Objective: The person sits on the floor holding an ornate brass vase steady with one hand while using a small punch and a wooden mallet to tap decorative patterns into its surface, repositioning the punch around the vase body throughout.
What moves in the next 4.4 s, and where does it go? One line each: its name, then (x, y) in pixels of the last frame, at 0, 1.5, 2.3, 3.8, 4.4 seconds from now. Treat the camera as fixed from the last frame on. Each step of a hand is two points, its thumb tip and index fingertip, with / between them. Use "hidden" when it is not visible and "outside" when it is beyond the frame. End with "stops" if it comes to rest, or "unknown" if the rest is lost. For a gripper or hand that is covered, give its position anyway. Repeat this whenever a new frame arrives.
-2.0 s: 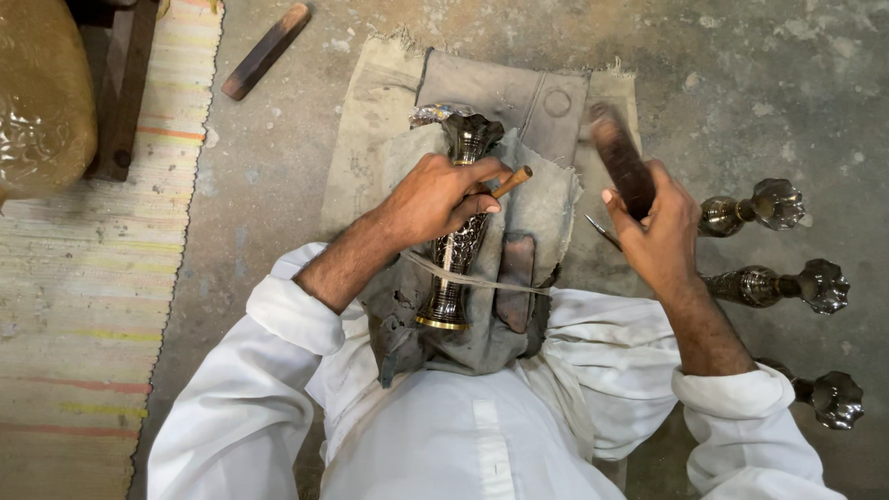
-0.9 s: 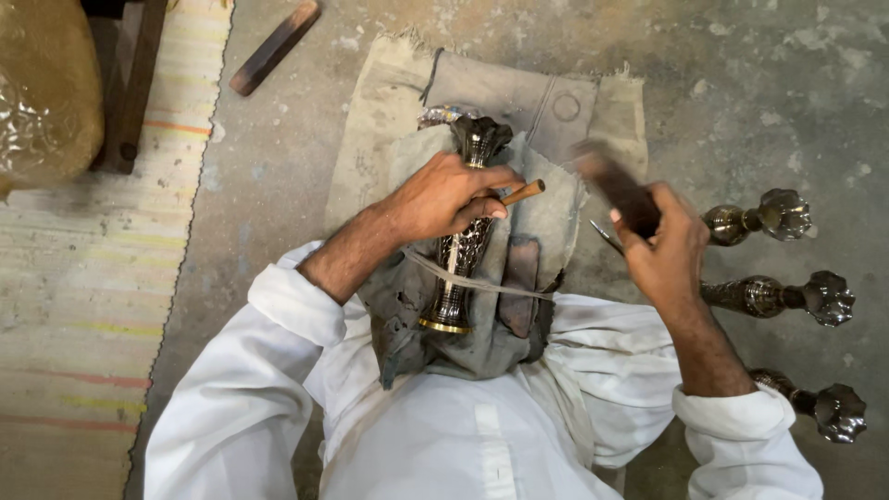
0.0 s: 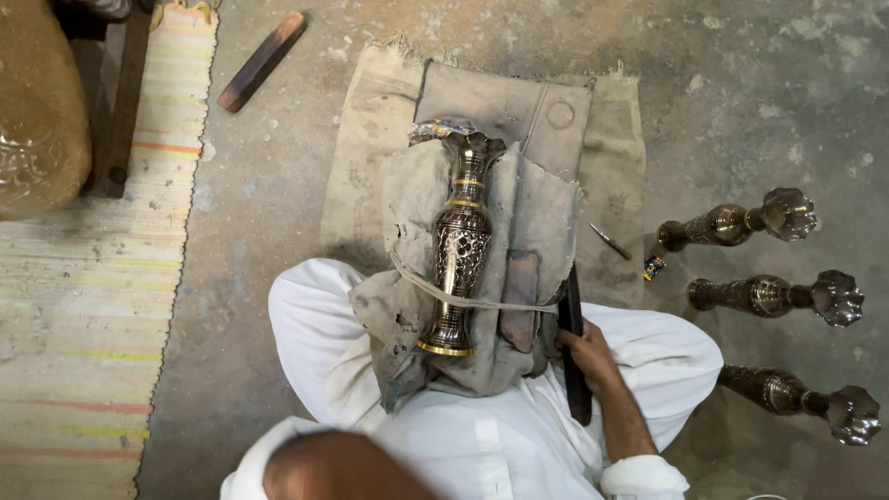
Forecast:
dark wooden mallet stick: (574, 344) (569, 346) (646, 255) (589, 162) (593, 138)
small punch with orange-brown handle: hidden (430, 196) (506, 223) (462, 196) (464, 195)
left hand: outside (444, 219)/(442, 190) (500, 245)/(505, 213) (475, 216)/(460, 181) (474, 215)/(460, 179)
right hand: (550, 326)/(549, 320) (543, 315)/(537, 307) (612, 257)/(632, 235) (591, 180)/(597, 154) (587, 165)/(599, 137)

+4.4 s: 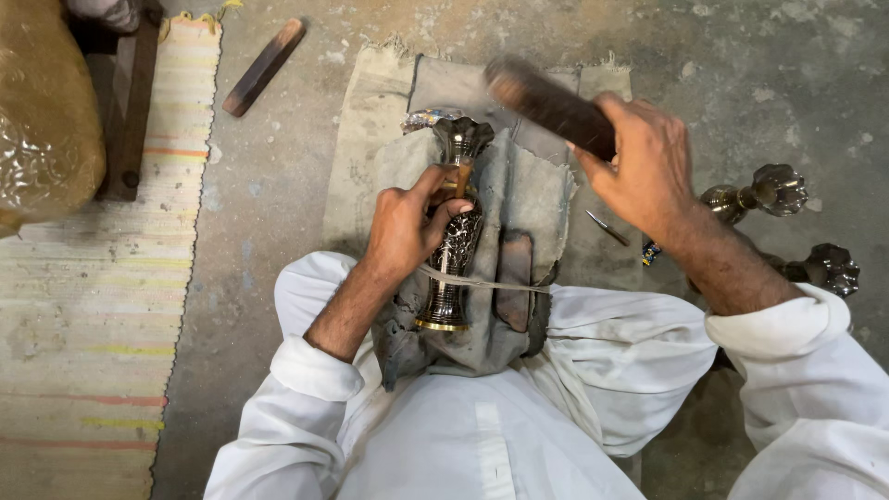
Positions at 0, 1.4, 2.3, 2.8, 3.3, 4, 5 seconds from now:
dark wooden mallet stick: (583, 125) (592, 148) (612, 123) (614, 157) (627, 154) (580, 246) (625, 234)
small punch with orange-brown handle: (460, 185) (470, 194) (476, 193) (476, 196) (469, 189) (509, 211) (511, 210)
left hand: (470, 204)/(455, 169) (477, 215)/(464, 178) (480, 214)/(468, 180) (480, 213)/(471, 176) (478, 211)/(467, 172) (498, 232)/(514, 200) (500, 232)/(516, 201)
right hand: (579, 151)/(590, 124) (593, 159)/(595, 143) (593, 153)/(621, 141) (615, 167)/(611, 144) (623, 178)/(615, 142) (564, 272)/(571, 261) (601, 242)/(621, 235)

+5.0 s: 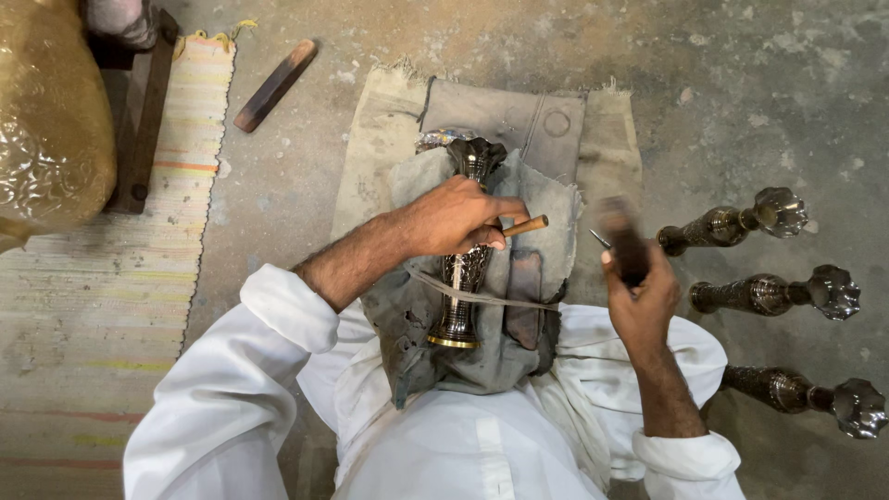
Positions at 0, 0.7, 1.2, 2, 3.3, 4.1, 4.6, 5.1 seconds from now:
dark wooden mallet stick: (628, 253) (622, 259) (630, 276) (572, 289) (594, 290) (627, 301) (603, 302) (602, 309)
small punch with orange-brown handle: (518, 228) (518, 234) (516, 238) (543, 342) (526, 241) stops
left hand: (507, 249)/(523, 218) (501, 253)/(521, 223) (497, 259)/(518, 230) (511, 368)/(529, 338) (511, 258)/(528, 232) (508, 261)/(527, 238) (508, 262)/(525, 238) (504, 260)/(523, 231)
right hand: (604, 260)/(624, 254) (598, 263)/(619, 253) (614, 271)/(623, 265) (546, 302)/(550, 298) (582, 312)/(607, 290) (595, 309)/(619, 299) (595, 324)/(617, 296) (594, 326)/(615, 299)

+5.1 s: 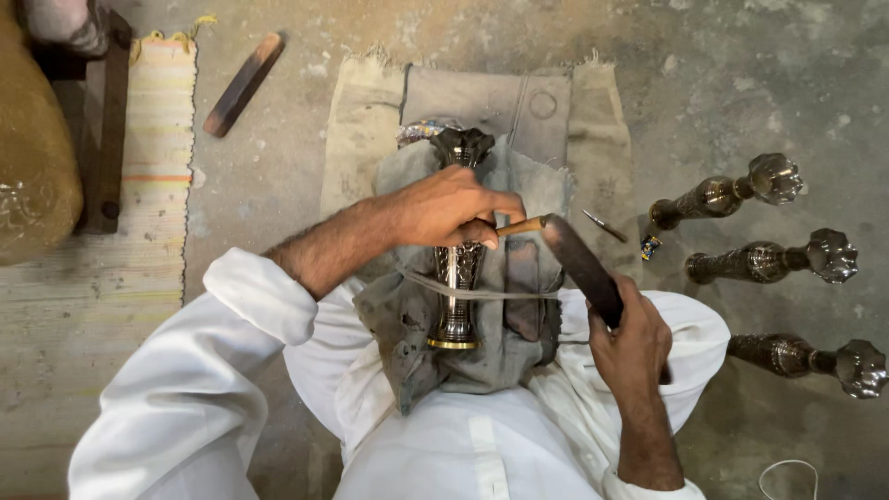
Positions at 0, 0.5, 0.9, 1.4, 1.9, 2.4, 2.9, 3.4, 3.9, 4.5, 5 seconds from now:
dark wooden mallet stick: (600, 289) (609, 289) (569, 281) (565, 265) (472, 353) (479, 322) (572, 284) (610, 243) (634, 225) (620, 236) (651, 238)
small punch with orange-brown handle: (517, 228) (509, 228) (501, 203) (479, 197) (415, 185) (416, 188) (505, 196) (513, 205) (515, 208) (513, 214) (516, 216)
left hand: (499, 250)/(516, 219) (498, 246)/(517, 217) (493, 229)/(501, 196) (477, 219)/(484, 182) (428, 204)/(422, 177) (426, 209)/(419, 183) (494, 218)/(508, 184) (502, 227)/(513, 197) (501, 232)/(516, 201) (498, 233)/(516, 205) (498, 235)/(519, 209)
right hand: (593, 307)/(612, 279) (601, 303)/(615, 263) (550, 312)/(560, 296) (546, 297)/(551, 280) (478, 363)/(491, 330) (478, 342)/(494, 328) (555, 297)/(550, 278) (584, 264)/(606, 243) (596, 248)/(616, 236) (600, 250)/(622, 229) (603, 252)/(626, 230)

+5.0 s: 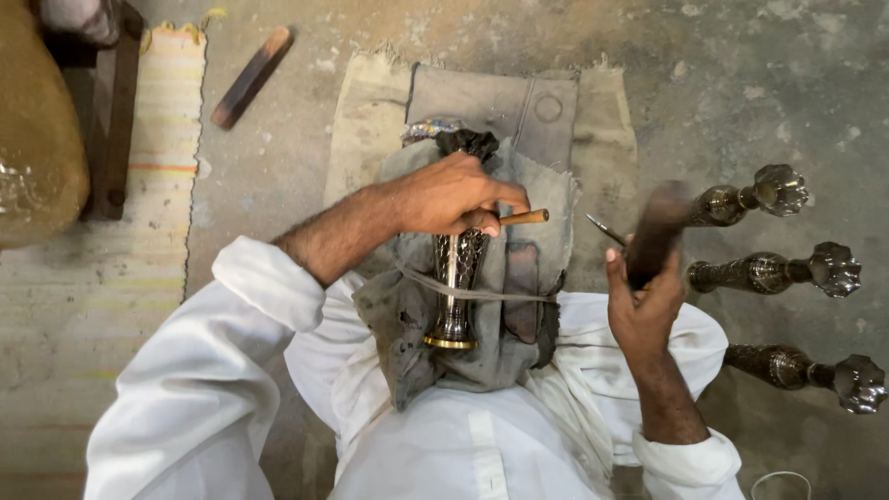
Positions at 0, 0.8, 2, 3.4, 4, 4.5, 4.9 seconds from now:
dark wooden mallet stick: (653, 244) (633, 249) (620, 200) (633, 213) (657, 223) (604, 188) (625, 174)
small punch with orange-brown handle: (518, 218) (520, 213) (494, 201) (495, 206) (490, 196) (474, 204) (475, 201)
left hand: (499, 236)/(521, 211) (506, 236)/(522, 203) (489, 221)/(491, 193) (486, 222)/(497, 193) (488, 215)/(495, 182) (474, 226)/(475, 190) (476, 221)/(476, 182)
right hand: (605, 257)/(629, 236) (611, 262)/(632, 235) (621, 217)/(627, 181) (627, 225)/(637, 193) (638, 235)/(630, 205) (592, 209)/(610, 187) (615, 183)/(610, 155)

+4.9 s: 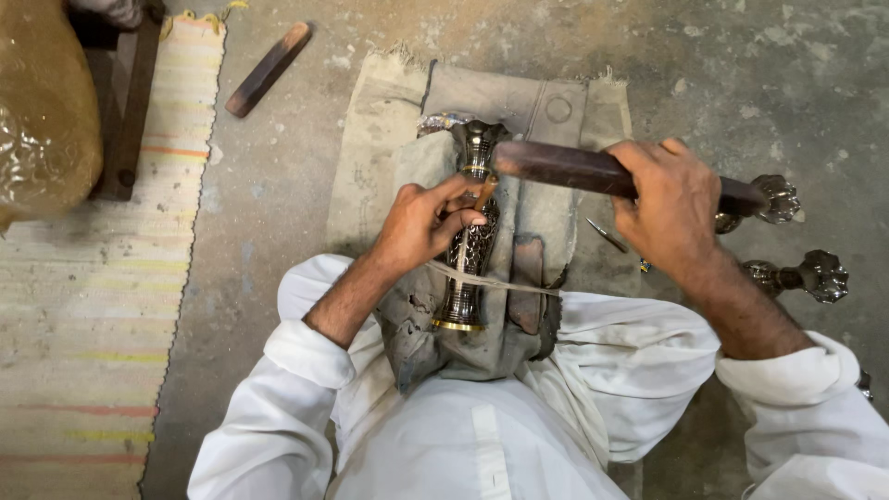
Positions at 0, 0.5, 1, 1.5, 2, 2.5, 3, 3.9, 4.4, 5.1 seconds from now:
dark wooden mallet stick: (628, 178) (611, 148) (624, 166) (615, 162) (636, 175) (633, 184) (590, 182) (583, 140) (585, 141) (626, 166)
right hand: (618, 187)/(615, 159) (614, 181)/(611, 150) (614, 172)/(621, 150) (621, 177)/(627, 149) (629, 181)/(627, 151) (626, 200)/(615, 165) (583, 199)/(591, 182) (588, 167)/(599, 143) (593, 181)/(592, 150) (613, 176)/(610, 146)

